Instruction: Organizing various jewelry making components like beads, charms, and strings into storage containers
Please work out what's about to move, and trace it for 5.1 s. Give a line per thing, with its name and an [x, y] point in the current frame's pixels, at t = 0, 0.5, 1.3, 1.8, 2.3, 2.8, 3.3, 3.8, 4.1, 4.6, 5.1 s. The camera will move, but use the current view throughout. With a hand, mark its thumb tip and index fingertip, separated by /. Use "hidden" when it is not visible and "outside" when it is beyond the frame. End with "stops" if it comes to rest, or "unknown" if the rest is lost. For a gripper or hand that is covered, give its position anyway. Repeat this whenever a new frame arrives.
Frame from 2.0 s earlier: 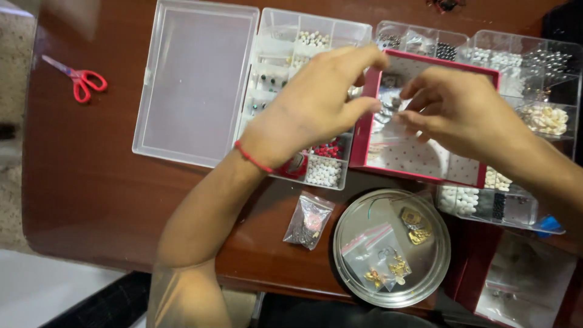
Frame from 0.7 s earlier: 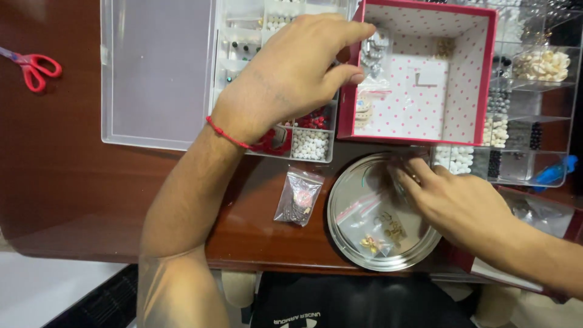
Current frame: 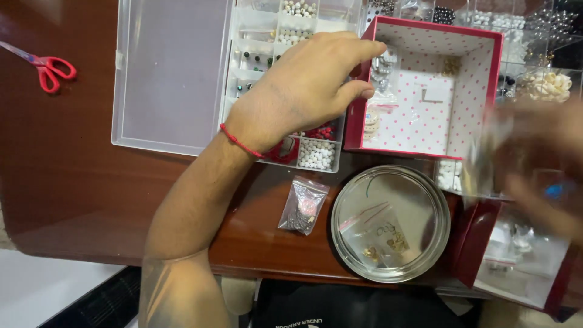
bag of large gold charms: [483, 159] [394, 83] [389, 76] stops
bag of dark and pink charms: [302, 207] [302, 207] [302, 207] [327, 204] [372, 200] [460, 90] [449, 92] [382, 137] stops
bag of beige charms: [375, 121] [375, 121] [375, 121] [375, 121] [375, 121] [393, 123] [425, 125] [417, 63] [413, 111] hidden hidden
left hand: [370, 88]/[381, 48] [372, 94]/[375, 59] [373, 96]/[374, 54] outside/[332, 247] [351, 220]/[359, 194] [372, 109]/[369, 125] [416, 132]/[413, 127] [418, 67]/[405, 31] [386, 113]/[417, 94] [358, 122]/[379, 121] [427, 95]/[428, 106]
right hand: [474, 160]/[466, 182] [381, 100]/[375, 63] [384, 102]/[379, 63] [528, 191]/[520, 174] [526, 192]/[527, 140] [493, 95]/[481, 66] [480, 74]/[459, 60] [384, 132]/[387, 112] [463, 94]/[449, 80] [522, 122]/[524, 98] [534, 143]/[529, 115]

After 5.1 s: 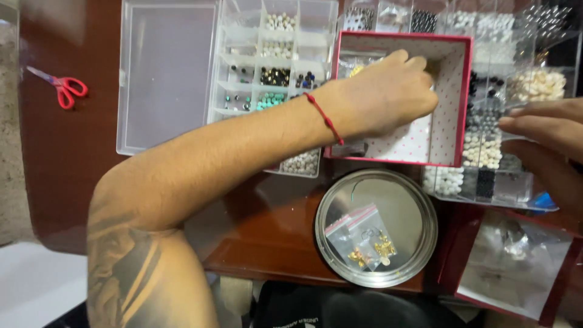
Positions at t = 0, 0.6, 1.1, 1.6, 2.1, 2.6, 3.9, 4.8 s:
bag of gold and silver findings: [378, 239] [378, 239] [364, 239] [367, 253] [457, 203] [498, 151] [487, 127] [442, 98]
bag of small gold charms: [350, 248] [350, 248] [350, 248] [350, 248] [350, 248] [368, 241] [380, 210] [420, 130]
left hand: [408, 100]/[409, 111] [358, 235]/[350, 223] [337, 230]/[340, 225] [349, 248]/[362, 246] [375, 228]/[356, 204] [365, 251]/[368, 235] [360, 203]/[371, 198] [445, 96]/[439, 91]
right hand: [510, 147]/[504, 119] [493, 233]/[481, 200] [499, 225]/[494, 196] [483, 215]/[468, 177] [477, 213]/[471, 207] [521, 133]/[502, 152] [494, 134]/[481, 109] [440, 123]/[439, 66]

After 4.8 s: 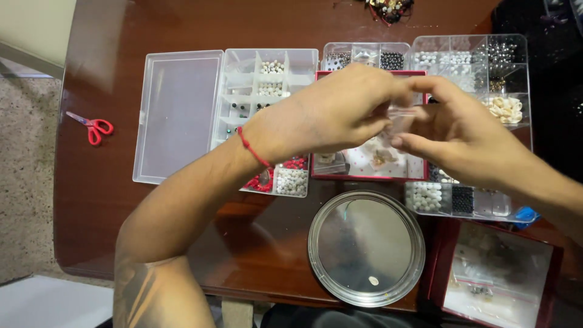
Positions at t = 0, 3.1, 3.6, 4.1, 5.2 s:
bag of gold and silver findings: [401, 123] [389, 145] stops
dark red box base: [492, 275] [380, 252] [390, 246] [374, 261] [407, 286]
red Ferragamo box lid: hidden [511, 277] [474, 270] [424, 261] [399, 299]
left hand: [395, 121]/[389, 118] [349, 293]/[332, 253] [335, 286]/[330, 245] [348, 301]/[344, 236] [343, 325]/[349, 260]
right hand: [399, 144]/[393, 98] outside/[483, 317] unknown

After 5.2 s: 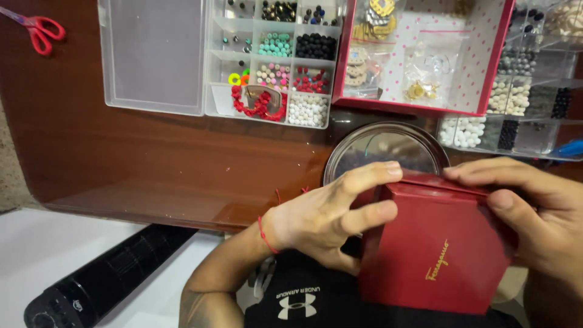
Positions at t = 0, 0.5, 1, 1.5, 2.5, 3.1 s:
dark red box base: [419, 228] [422, 225] [423, 239] [426, 240] [424, 214] [418, 219]
red Ferragamo box lid: [437, 251] [429, 242] [427, 252] [435, 253] [428, 224] [419, 226]
left hand: [370, 275]/[391, 211] [360, 260]/[391, 209] [358, 299]/[384, 208] [356, 310]/[377, 239] [388, 248]/[364, 141] [386, 229]/[384, 175]
right hand: [494, 194]/[465, 179] [530, 216]/[458, 175] [533, 191]/[448, 182] [561, 213]/[439, 180] [531, 204]/[466, 163] [496, 210]/[458, 183]

